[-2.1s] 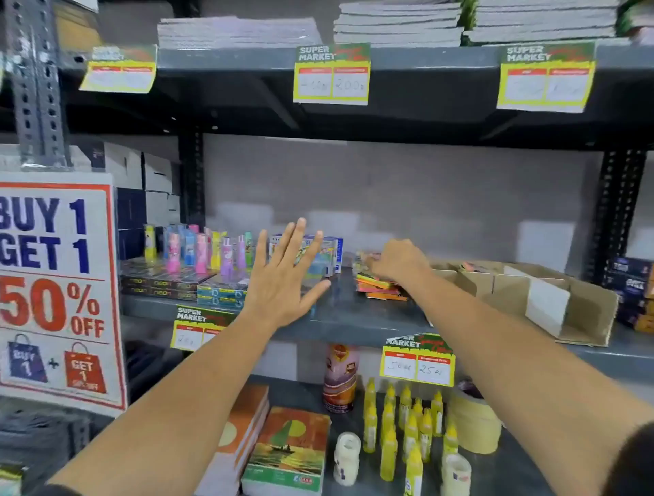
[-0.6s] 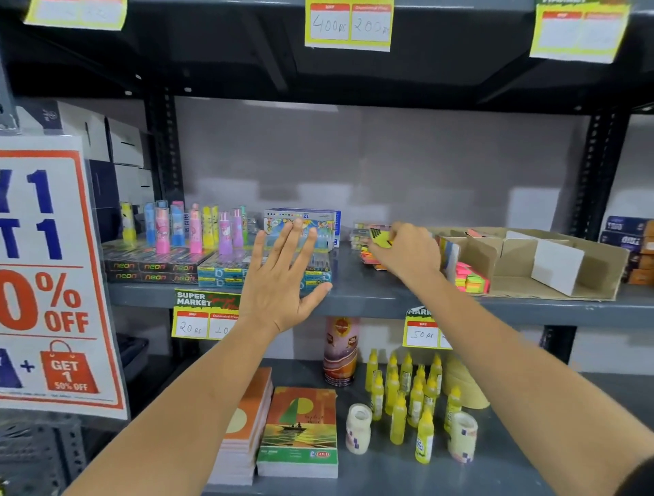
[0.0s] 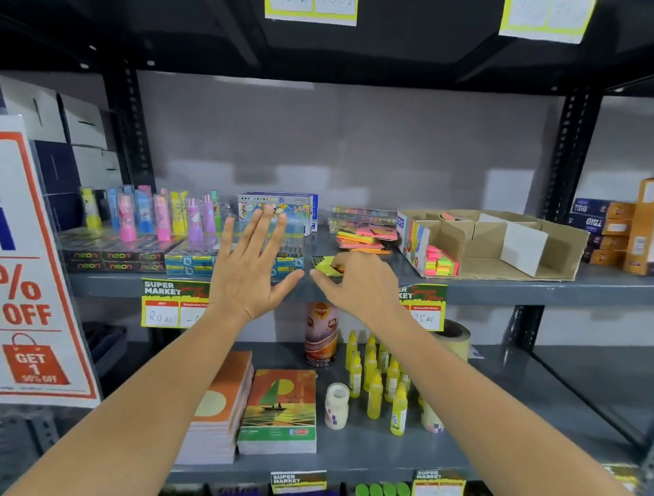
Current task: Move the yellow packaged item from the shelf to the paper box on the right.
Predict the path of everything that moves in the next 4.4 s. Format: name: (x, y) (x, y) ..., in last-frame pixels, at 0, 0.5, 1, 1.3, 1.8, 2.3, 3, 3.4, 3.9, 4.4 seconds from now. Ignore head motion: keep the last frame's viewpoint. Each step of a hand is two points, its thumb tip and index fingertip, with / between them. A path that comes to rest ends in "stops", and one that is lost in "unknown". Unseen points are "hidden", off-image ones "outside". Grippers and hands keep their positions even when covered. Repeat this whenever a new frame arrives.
pink packet stack: (364, 237) (364, 237) (364, 237) (355, 232) (357, 233) (367, 246) (363, 264) (369, 267) stops
right hand: (311, 265)/(335, 275) (309, 263)/(324, 266) (356, 231)/(376, 237) (344, 230)/(372, 230) (340, 238)/(370, 225) (357, 250)/(378, 247) (363, 250)/(375, 256) (351, 227)/(368, 224) (343, 232)/(364, 228) (337, 229)/(364, 224)

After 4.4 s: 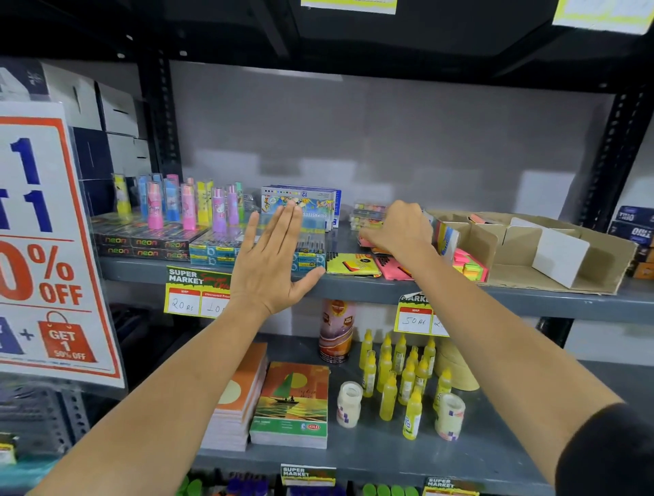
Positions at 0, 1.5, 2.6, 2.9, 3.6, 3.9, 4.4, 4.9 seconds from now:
right hand: (360, 226)/(388, 222) (359, 230)/(394, 224) (369, 220)/(403, 213) (381, 239)/(416, 238) (380, 257)/(412, 267) (385, 253)/(410, 268) (369, 218)/(398, 213) (370, 239)/(391, 228)

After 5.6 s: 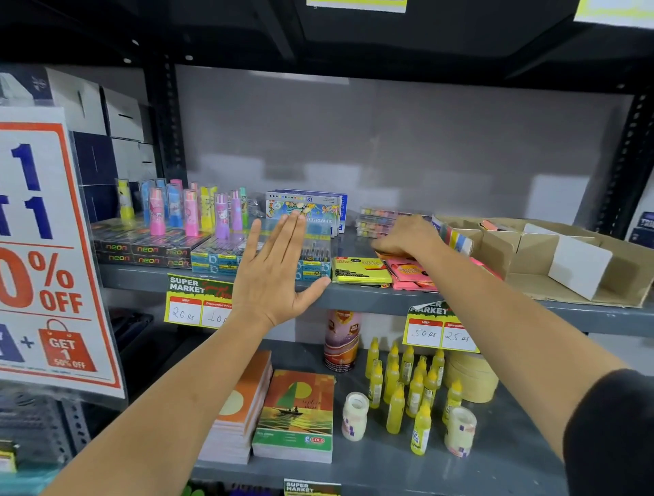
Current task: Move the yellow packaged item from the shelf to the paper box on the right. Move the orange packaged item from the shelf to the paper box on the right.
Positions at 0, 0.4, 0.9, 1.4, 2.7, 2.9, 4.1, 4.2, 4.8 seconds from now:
orange packet stack: (388, 255) (383, 249) (383, 248) (386, 249) (530, 228) (551, 241) (542, 283) stops
right hand: (370, 240)/(392, 236) (374, 251)/(400, 242) (368, 242)/(397, 232) (372, 247)/(400, 243) (501, 230)/(523, 234) (528, 244)/(553, 241) (542, 295)/(546, 274) (561, 296)/(552, 280) (544, 270)/(561, 271)

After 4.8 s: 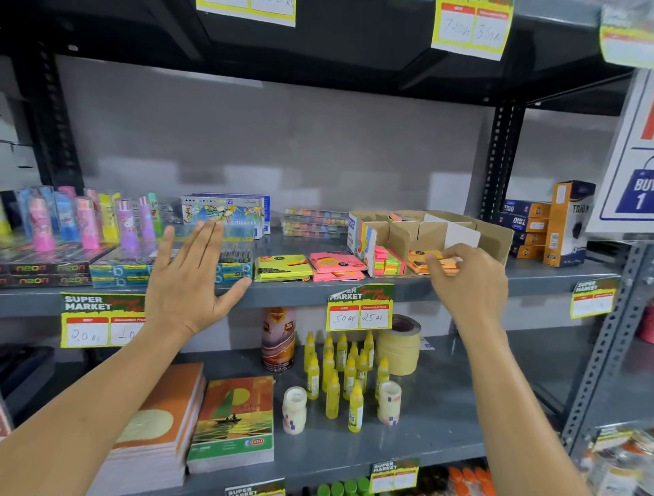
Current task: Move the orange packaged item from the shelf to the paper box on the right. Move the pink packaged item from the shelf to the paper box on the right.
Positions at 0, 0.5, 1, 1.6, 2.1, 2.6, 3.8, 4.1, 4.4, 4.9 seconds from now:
pink packet stack: (337, 266) (337, 266) (337, 266) (326, 263) (322, 263) (326, 270) (361, 253) (411, 232) (440, 239) (435, 259)
right hand: (432, 251)/(445, 251) (267, 283)/(315, 269) (260, 273)/(302, 259) (316, 270)/(345, 265) (312, 268)/(348, 260) (315, 275)/(353, 268) (346, 258)/(368, 246) (403, 239)/(424, 232) (431, 242)/(451, 239) (414, 259)/(436, 254)

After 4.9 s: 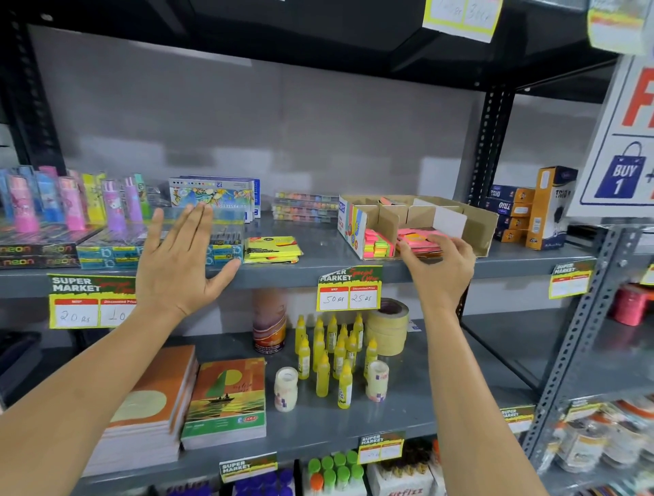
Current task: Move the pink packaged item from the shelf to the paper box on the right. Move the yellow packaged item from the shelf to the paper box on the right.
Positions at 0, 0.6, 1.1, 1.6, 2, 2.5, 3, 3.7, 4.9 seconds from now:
yellow packet stack: (272, 250) (272, 250) (272, 250) (272, 250) (272, 250) (268, 247) (263, 244) (299, 223) (420, 224)
right hand: (403, 242)/(424, 237) (400, 234)/(427, 232) (406, 257)/(423, 254) (374, 243)/(396, 239) (245, 254)/(280, 242) (247, 249)/(281, 241) (249, 247)/(275, 239) (284, 232)/(302, 223) (408, 225)/(424, 220)

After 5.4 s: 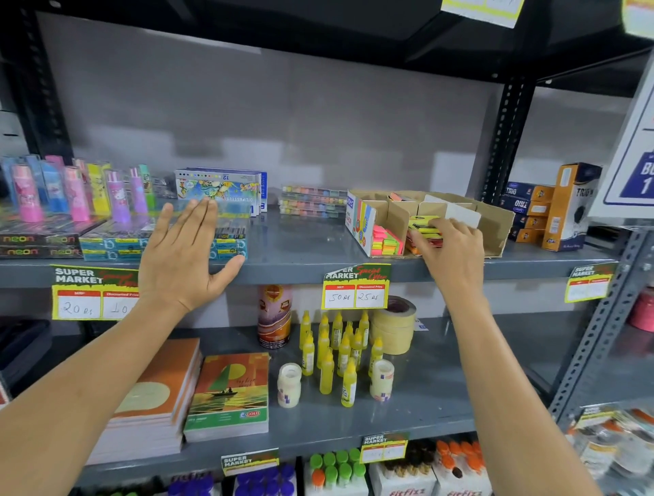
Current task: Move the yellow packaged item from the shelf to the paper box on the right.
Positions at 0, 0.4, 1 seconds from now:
right hand: (415, 229)/(434, 227) (422, 252)/(449, 223) (407, 270)/(434, 238)

